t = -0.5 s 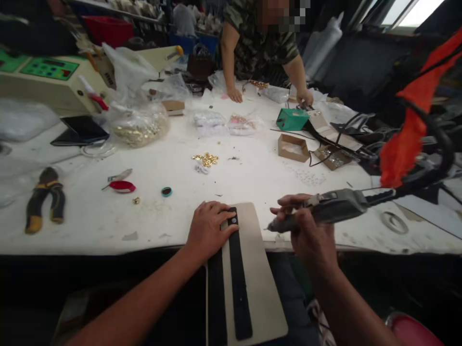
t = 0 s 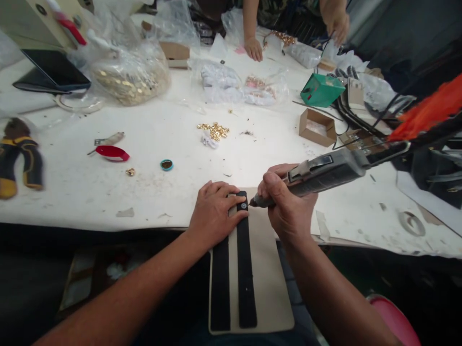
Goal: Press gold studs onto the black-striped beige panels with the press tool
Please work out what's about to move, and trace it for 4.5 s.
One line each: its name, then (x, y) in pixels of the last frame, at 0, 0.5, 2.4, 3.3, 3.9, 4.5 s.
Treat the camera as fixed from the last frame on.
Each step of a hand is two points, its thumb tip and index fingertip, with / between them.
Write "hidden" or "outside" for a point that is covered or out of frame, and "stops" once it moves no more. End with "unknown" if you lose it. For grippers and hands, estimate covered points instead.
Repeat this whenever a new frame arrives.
beige and black striped panel: (247, 264) (246, 263) (252, 246) (177, 330) (151, 284) (140, 314)
grey press tool on orange strap: (314, 176) (306, 175) (346, 233) stops
gold stud: (131, 172) (131, 172) (131, 172) (131, 172) (127, 177) (150, 273)
left hand: (246, 212)/(245, 200) (247, 212)/(246, 201) (248, 208)/(248, 199) outside/(151, 282) (116, 288)/(127, 280) (113, 326)/(139, 277)
right hand: (265, 174)/(270, 174) (256, 176)/(261, 182) (356, 255)/(392, 242) outside/(197, 343) (117, 180)/(125, 181) (135, 302)/(138, 296)

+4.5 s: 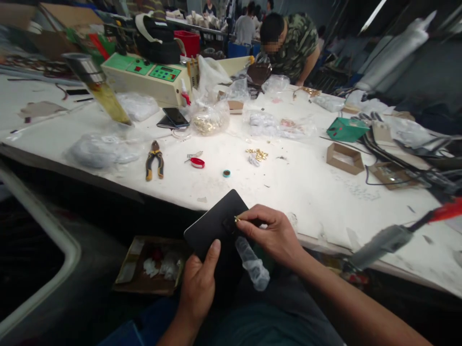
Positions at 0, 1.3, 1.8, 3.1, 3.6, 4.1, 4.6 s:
beige and black striped panel: (225, 245) (310, 259) (308, 272) (299, 243) (291, 247) (282, 251) (287, 256)
gold stud: (236, 219) (311, 247) (320, 274) hidden hidden hidden hidden
left hand: (219, 240)/(220, 229) (320, 308)/(308, 257) (290, 297)/(279, 267) (299, 224)/(285, 212) (296, 218)/(288, 210) (282, 214)/(280, 212) (281, 214)/(287, 201)
right hand: (239, 222)/(238, 222) (334, 324)/(328, 253) (367, 328)/(367, 306) (303, 223)/(296, 222) (298, 219)/(293, 218) (291, 215)/(289, 214) (291, 214)/(286, 213)

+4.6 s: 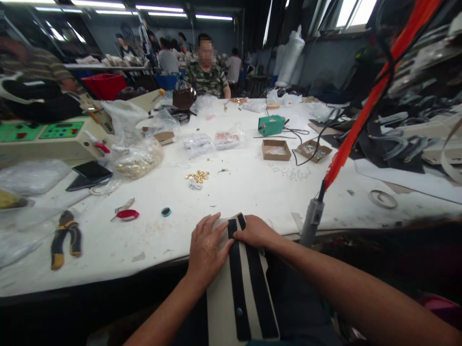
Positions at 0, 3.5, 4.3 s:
left hand: (225, 238)/(226, 223) (234, 241)/(232, 230) (234, 240)/(232, 230)
right hand: (235, 234)/(233, 233) (351, 215)/(351, 218) (232, 233)/(233, 237)

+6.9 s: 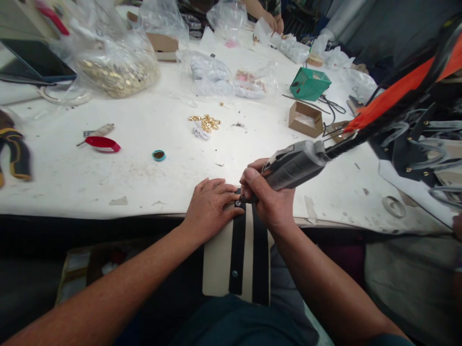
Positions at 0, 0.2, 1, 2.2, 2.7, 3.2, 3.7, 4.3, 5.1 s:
beige and black striped panel: (238, 250) (237, 250) (237, 250) (237, 246) (238, 244) (239, 243) (241, 248) (237, 247) (188, 279)
grey press tool on orange strap: hidden hidden (279, 169) hidden (292, 170) (303, 175) (311, 178) (329, 208) (329, 208)
left hand: (242, 210)/(242, 200) (242, 210)/(241, 200) (241, 209)/(242, 197) (244, 205)/(241, 194) (243, 204)/(241, 198) (239, 203)/(239, 196) (243, 205)/(241, 196) (239, 207)/(230, 205) (156, 248)/(165, 232)

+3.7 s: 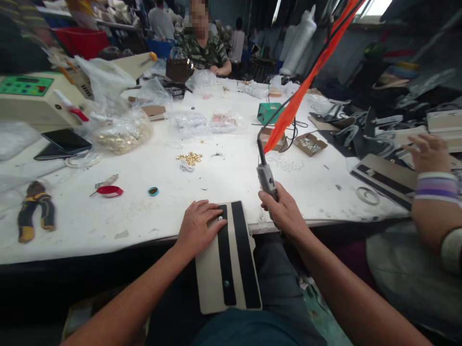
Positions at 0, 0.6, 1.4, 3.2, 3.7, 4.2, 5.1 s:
beige and black striped panel: (227, 258) (223, 257) (171, 272) hidden (186, 269) (196, 296) (217, 251)
grey press tool on orange strap: (268, 186) (293, 208) stops
gold stud: hidden hidden (178, 242) hidden hidden hidden (226, 271)
left hand: (225, 219)/(224, 212) (221, 221)/(214, 222) (149, 256)/(157, 247) unknown
right hand: (260, 192)/(261, 188) (241, 242)/(247, 221) outside unknown

